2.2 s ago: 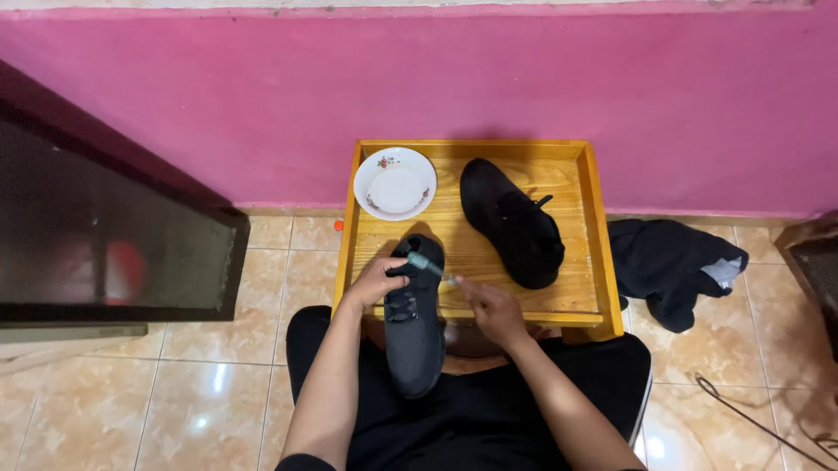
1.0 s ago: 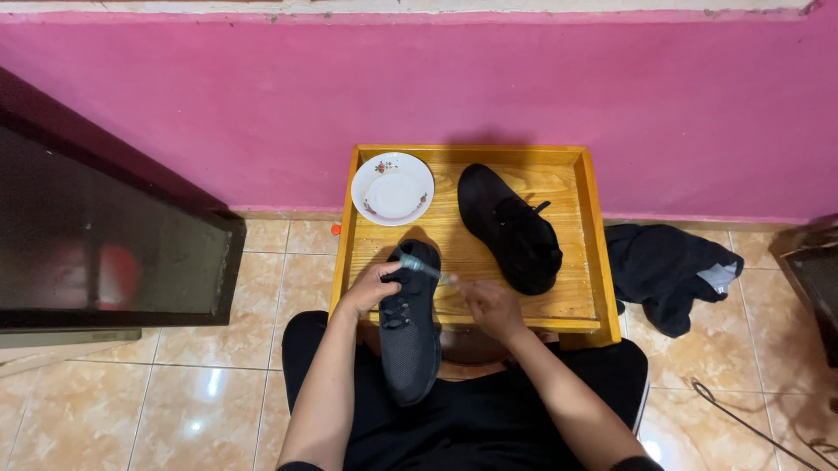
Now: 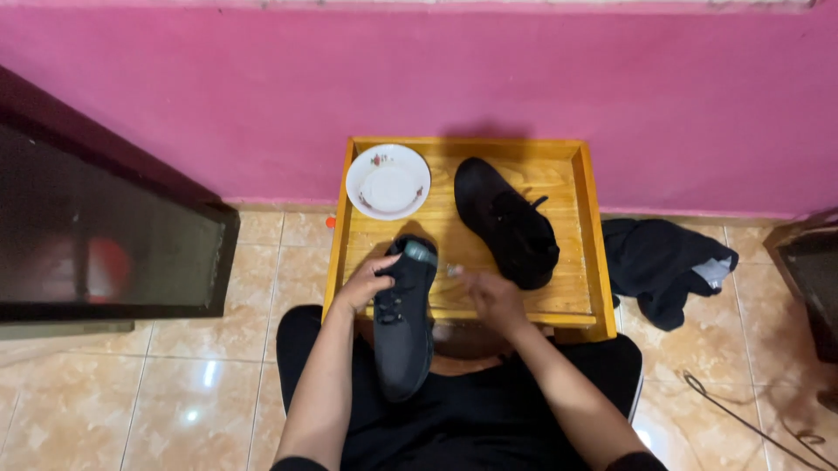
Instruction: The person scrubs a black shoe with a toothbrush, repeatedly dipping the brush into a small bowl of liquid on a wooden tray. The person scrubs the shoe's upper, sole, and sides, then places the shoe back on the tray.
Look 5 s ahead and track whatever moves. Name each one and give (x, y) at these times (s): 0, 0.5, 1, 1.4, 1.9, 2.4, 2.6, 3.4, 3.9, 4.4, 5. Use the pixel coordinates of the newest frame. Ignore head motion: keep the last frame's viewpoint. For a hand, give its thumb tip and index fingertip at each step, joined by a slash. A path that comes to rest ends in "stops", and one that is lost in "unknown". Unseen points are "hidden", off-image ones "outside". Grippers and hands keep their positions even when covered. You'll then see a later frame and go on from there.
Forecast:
black lace-up shoe: (403, 318) (405, 319) (405, 317) (422, 311) (425, 264) (422, 268) (417, 277) (414, 278) (411, 277) stops
toothbrush with green bristles: (448, 268) (442, 268) (447, 260) (508, 260) (526, 280) (478, 308) (482, 305) (426, 331) (429, 328) (433, 320) (423, 340)
left hand: (395, 282)/(406, 255) (394, 281)/(402, 254) (397, 281)/(408, 253) (425, 272)/(420, 267) (392, 260)/(380, 259) (353, 292)/(364, 287) (351, 297)/(377, 284) (371, 315)/(365, 267) (363, 319)/(365, 274) stops
right hand: (465, 285)/(467, 295) (460, 284)/(464, 294) (465, 279)/(454, 273) (515, 283)/(514, 261) (534, 306)/(534, 285) (489, 330)/(484, 310) (492, 328)/(488, 307) (447, 350)/(436, 347) (445, 347)/(445, 353) (454, 335)/(444, 327) (452, 356)/(435, 346)

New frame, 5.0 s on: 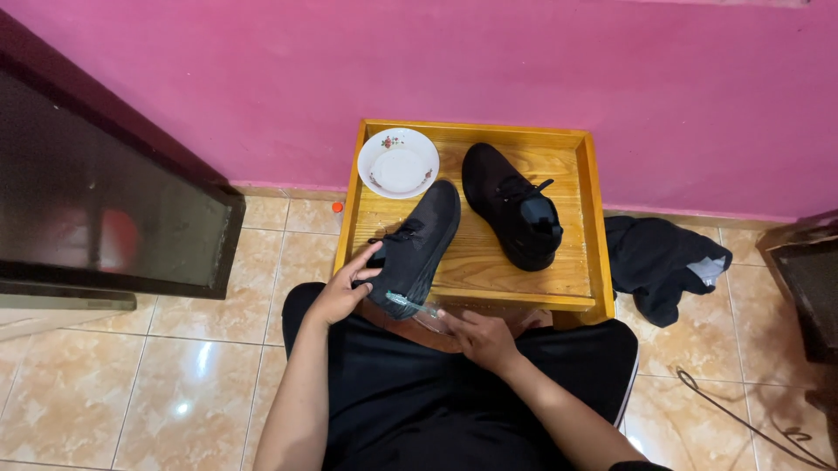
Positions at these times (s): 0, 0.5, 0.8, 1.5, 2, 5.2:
black lace-up shoe: (415, 249) (416, 246) (416, 246) (418, 249) (421, 257) (459, 254)
toothbrush with green bristles: (429, 311) (428, 306) (422, 303) (437, 280) (506, 267) (559, 287)
left hand: (369, 289)/(378, 242) (371, 292)/(374, 234) (369, 291)/(371, 233) (364, 302)/(373, 238) (389, 289)/(404, 261) unknown
right hand: (457, 327)/(441, 317) (455, 318)/(444, 316) (449, 307)/(446, 305) (457, 300)/(452, 297) (513, 290)/(512, 271) (559, 310)/(563, 292)

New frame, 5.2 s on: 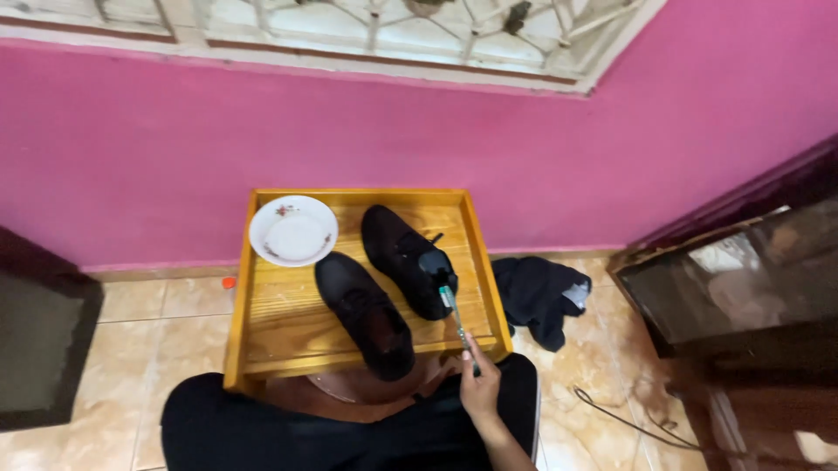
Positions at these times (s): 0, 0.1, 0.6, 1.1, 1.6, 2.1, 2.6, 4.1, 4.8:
black lace-up shoe: (364, 311) (364, 311) (342, 321) (342, 318) (343, 314) (341, 315) (346, 319) (378, 309) (377, 311)
toothbrush with green bristles: (461, 330) (452, 317) (321, 246) (324, 245) (327, 242) (324, 243) (324, 245) (424, 358) (425, 359)
right hand: (465, 352)/(466, 334) (455, 337)/(457, 321) (336, 255)/(329, 250) (337, 254)/(327, 243) (342, 256)/(342, 253) (340, 253)/(332, 241) (337, 253)/(327, 242) (440, 385)/(429, 357) (439, 387)/(426, 360)

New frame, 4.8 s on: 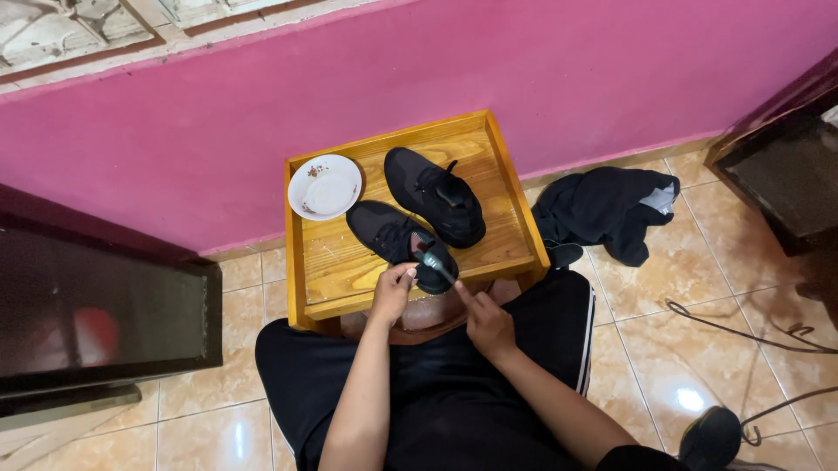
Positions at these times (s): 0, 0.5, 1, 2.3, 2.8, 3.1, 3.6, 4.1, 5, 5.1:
right hand: (473, 306)/(454, 281) (470, 304)/(452, 282) (467, 308)/(448, 285) (480, 304)/(466, 278) (477, 305)/(461, 281) (477, 304)/(463, 280) (476, 307)/(462, 281) (472, 309)/(458, 298) (475, 309)/(460, 283) (476, 309)/(461, 282)

